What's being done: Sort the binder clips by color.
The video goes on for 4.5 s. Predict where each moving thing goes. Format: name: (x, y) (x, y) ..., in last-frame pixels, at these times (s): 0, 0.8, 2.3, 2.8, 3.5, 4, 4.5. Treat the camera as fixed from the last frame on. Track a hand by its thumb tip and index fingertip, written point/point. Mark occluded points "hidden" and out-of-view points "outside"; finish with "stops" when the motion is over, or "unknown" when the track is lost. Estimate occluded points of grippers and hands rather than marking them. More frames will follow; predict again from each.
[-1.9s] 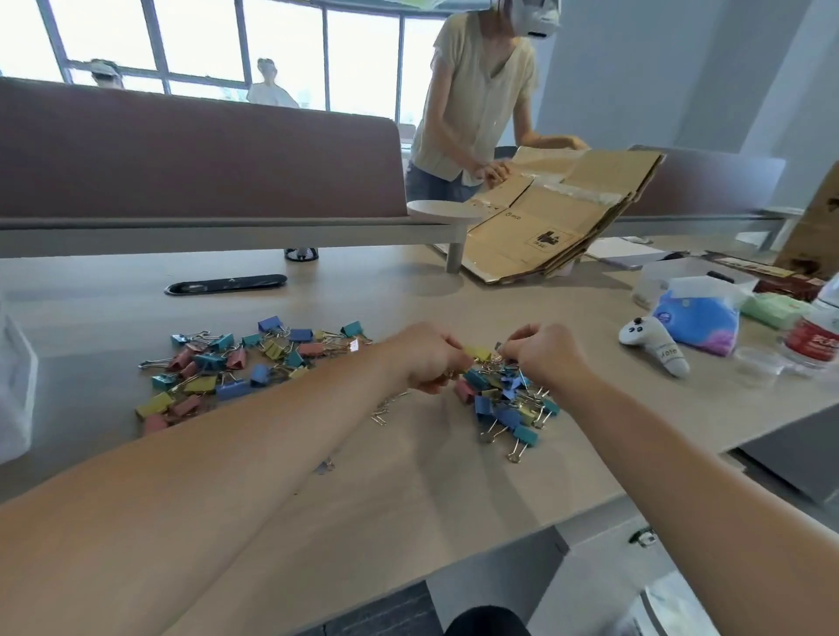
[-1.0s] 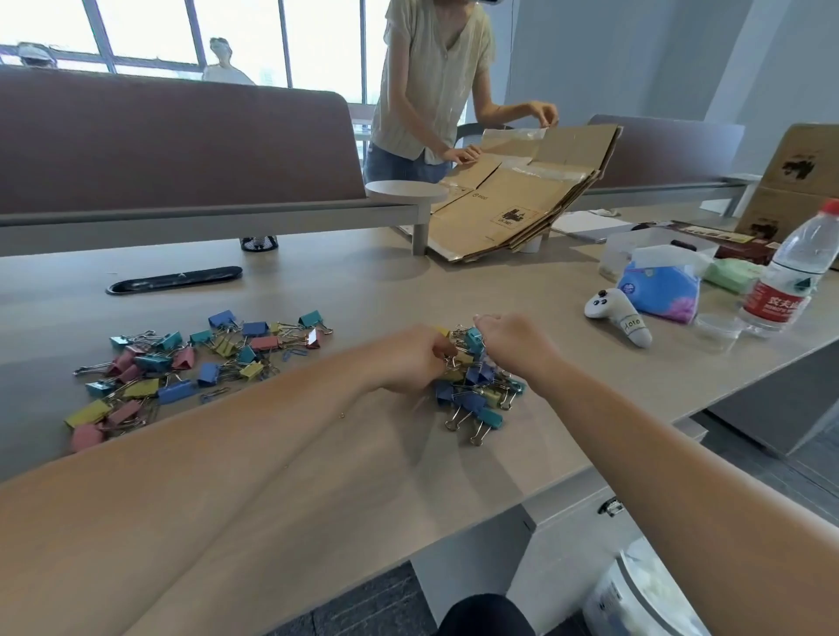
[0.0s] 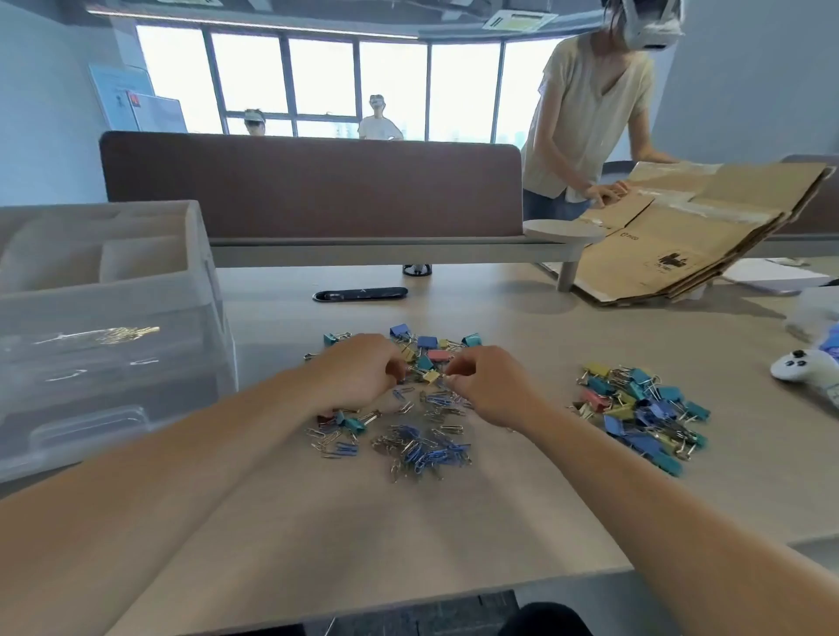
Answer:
handful of mixed binder clips: (343, 421) (351, 416) (287, 363) (292, 364) (309, 394) (311, 394) (329, 395)
handful of mixed binder clips: (366, 381) (375, 384) (339, 399) (337, 369) (347, 384) (354, 377) (388, 375)
left hand: (395, 378)/(404, 378) (367, 425)/(346, 407) (290, 370)/(284, 389) (290, 371)/(295, 378) (313, 407)/(305, 394) (309, 400)/(292, 408) (320, 390)/(313, 404)
right hand: (447, 374)/(444, 378) (381, 382)/(378, 388) (324, 407)/(322, 387) (310, 375)/(316, 369) (332, 387)/(339, 388) (351, 381)/(346, 375) (390, 378)/(385, 376)

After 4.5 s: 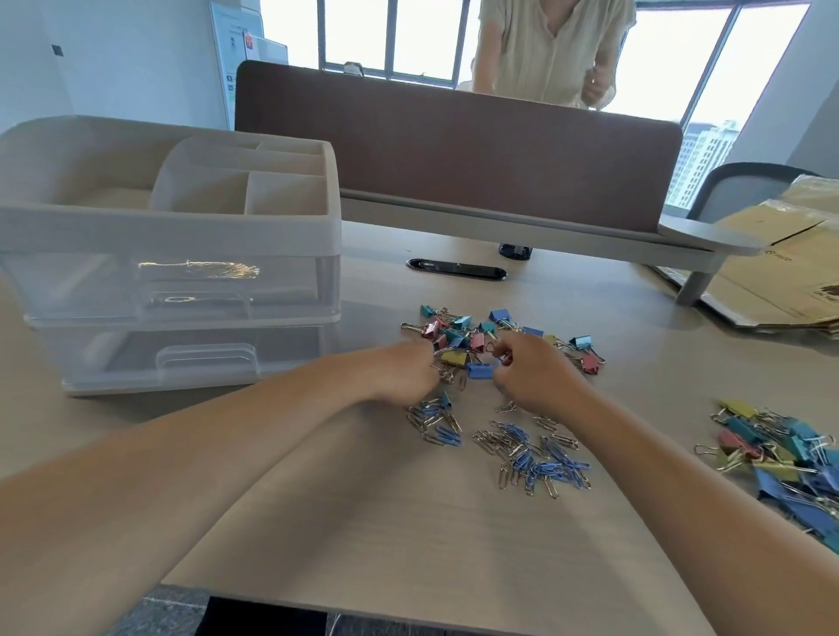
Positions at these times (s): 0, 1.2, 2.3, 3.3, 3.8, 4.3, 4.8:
handful of mixed binder clips: (442, 375) (456, 384) (471, 393) (611, 388) (736, 441) (767, 435) (758, 450)
handful of mixed binder clips: (493, 363) (495, 356) (523, 371) (695, 397) (829, 437) (823, 435) (821, 455)
left hand: (426, 366)/(416, 378) (464, 392)/(440, 388) (471, 405)/(457, 390) (617, 394)/(604, 400) (738, 437)/(722, 448) (771, 447)/(767, 427) (747, 434)/(770, 429)
right hand: (502, 369)/(494, 365) (472, 369)/(501, 380) (502, 378)/(521, 387) (662, 388)/(690, 416) (787, 441)/(801, 453) (816, 439)/(796, 402) (826, 437)/(798, 397)

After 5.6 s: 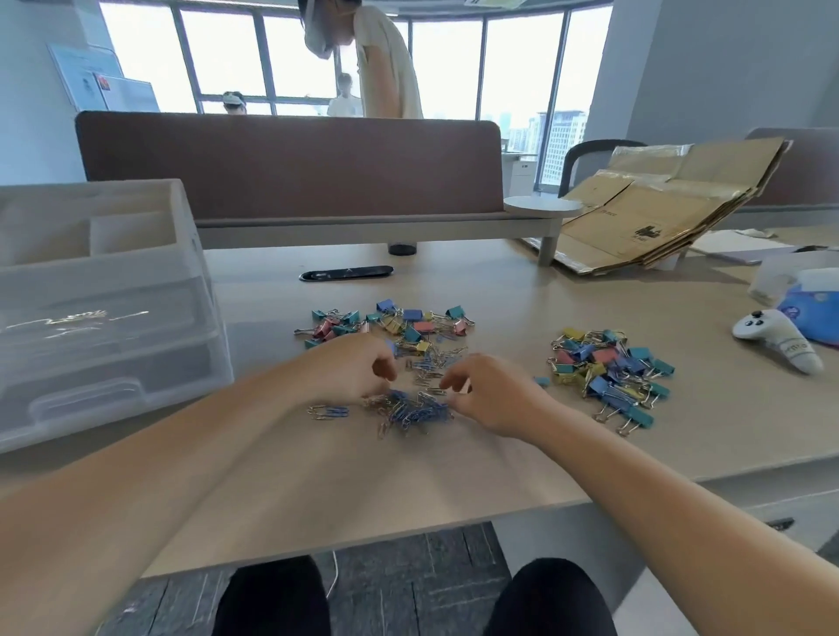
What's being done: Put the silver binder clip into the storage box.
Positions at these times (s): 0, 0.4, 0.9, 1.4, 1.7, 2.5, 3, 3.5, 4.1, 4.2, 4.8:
left hand: (393, 385)/(398, 377) (373, 406)/(376, 388) (369, 407)/(373, 403) (377, 413)/(379, 408) (389, 412)/(384, 402) (385, 393)/(385, 394) (399, 397)/(402, 399) (417, 403)/(428, 408) (397, 427)/(396, 398) (392, 426)/(393, 405) (350, 384)/(361, 383)
right hand: (443, 393)/(437, 383) (410, 408)/(399, 401) (405, 401)/(404, 407) (406, 404)/(396, 406) (404, 402)/(397, 404) (418, 378)/(420, 384) (427, 394)/(427, 400) (453, 392)/(441, 395) (428, 391)/(415, 394) (425, 391)/(415, 395) (419, 391)/(406, 398)

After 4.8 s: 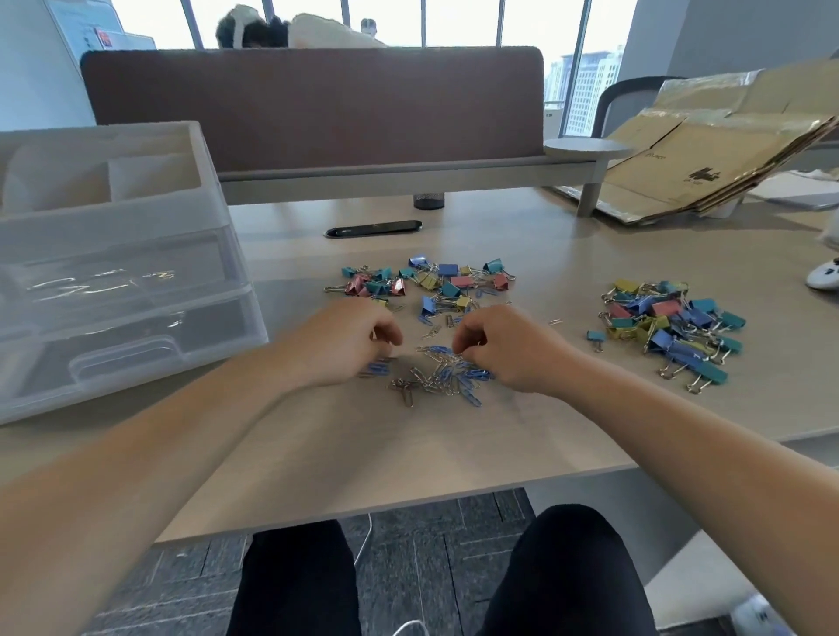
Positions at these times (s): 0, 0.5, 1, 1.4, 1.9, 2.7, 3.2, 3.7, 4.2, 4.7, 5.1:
small bunch of blue paper clips: (378, 370) (381, 371) (385, 368) (386, 362) (357, 334) (338, 336) (381, 335) (499, 379) (528, 398) stops
left hand: (393, 341)/(405, 341) (380, 363)/(384, 357) (383, 369)/(380, 364) (387, 362)/(383, 358) (358, 332)/(364, 331) (331, 336)/(334, 335) (374, 338)/(377, 338) (503, 380)/(508, 375) (520, 361)/(523, 357) (467, 353)/(473, 344) (477, 358)/(478, 355)
right hand: (467, 348)/(454, 356) (457, 349)/(445, 356) (455, 349)/(441, 354) (446, 353)/(432, 356) (410, 353)/(388, 362) (364, 352)/(362, 356) (424, 333)/(417, 334) (540, 373)/(531, 376) (556, 363)/(549, 372) (499, 357)/(495, 360) (504, 358)/(504, 357)

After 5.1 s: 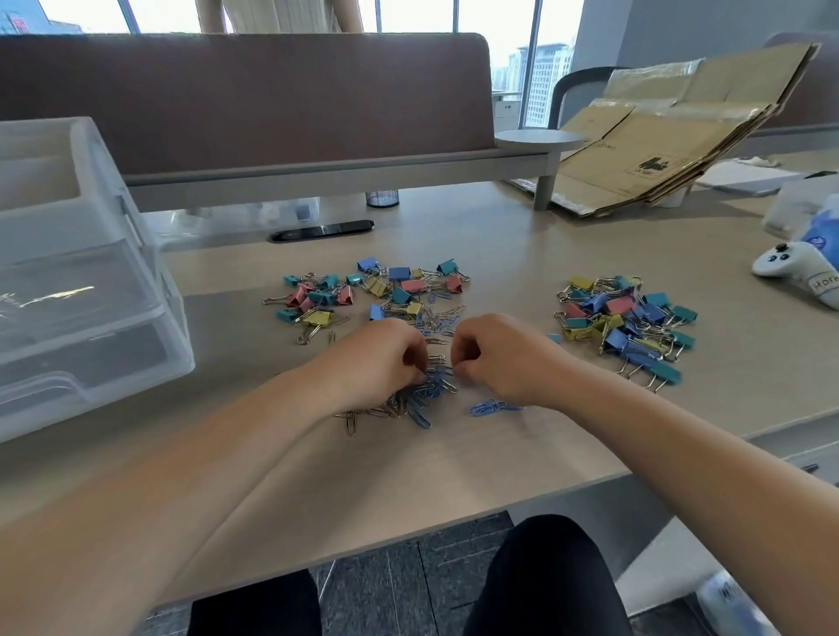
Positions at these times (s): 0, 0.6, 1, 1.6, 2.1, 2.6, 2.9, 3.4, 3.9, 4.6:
few blue paper clips: (438, 376) (439, 369) (435, 364) (495, 374) (510, 400) stops
pinch of blue paper clips: hidden hidden hidden hidden hidden hidden hidden (417, 417) (416, 417) (421, 400)
left hand: (427, 370)/(429, 366) (421, 359)/(423, 361) (418, 352)/(422, 356) (487, 367)/(485, 372) (453, 361)/(464, 362) (409, 384)/(414, 376) (411, 396)/(421, 392) (405, 379)/(405, 379) (388, 367)/(392, 366) (385, 384)/(391, 386)
right hand: (455, 368)/(454, 368) (453, 361)/(445, 362) (449, 361)/(432, 358) (509, 362)/(493, 365) (504, 370)/(492, 374) (429, 382)/(422, 370) (434, 385)/(433, 383) (439, 383)/(439, 381) (413, 418)/(419, 411) (430, 403)/(437, 408)

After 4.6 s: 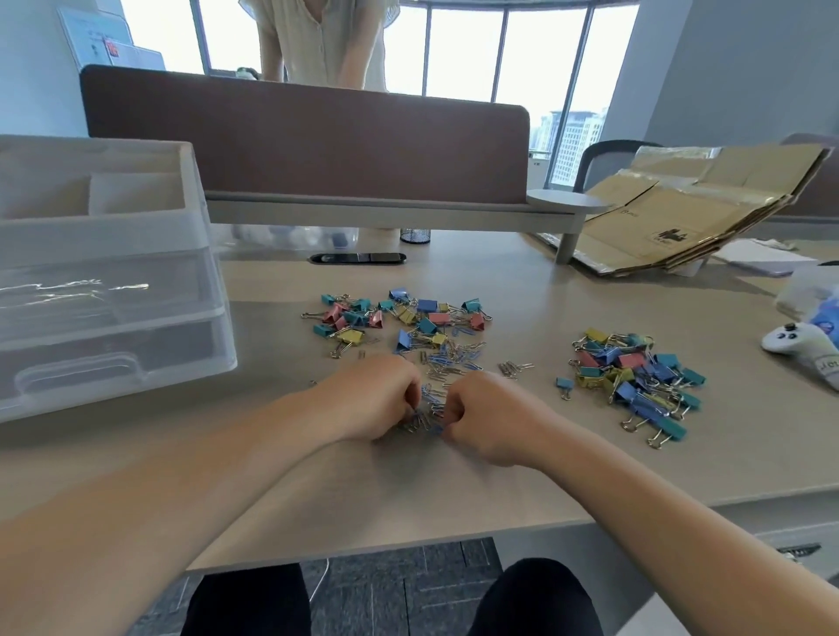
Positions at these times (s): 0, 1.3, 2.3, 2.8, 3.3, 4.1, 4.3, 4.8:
pinch of blue paper clips: (440, 422) (427, 391) (456, 386) (521, 423) (512, 442) stops
blue paper clip: hidden hidden (443, 416) hidden hidden (448, 415) (447, 414) (490, 413)
left hand: (409, 403)/(414, 406) (402, 376)/(410, 382) (427, 378)/(425, 383) (510, 420)/(516, 425) (480, 396)/(487, 394) (440, 411)/(445, 407) (439, 410)/(441, 410) (440, 400)/(441, 406)
right hand: (450, 426)/(455, 432) (438, 385)/(440, 399) (454, 381)/(464, 390) (524, 419)/(518, 421) (513, 402)/(504, 398) (454, 408)/(457, 416) (456, 408)/(462, 418) (500, 406)/(507, 416)

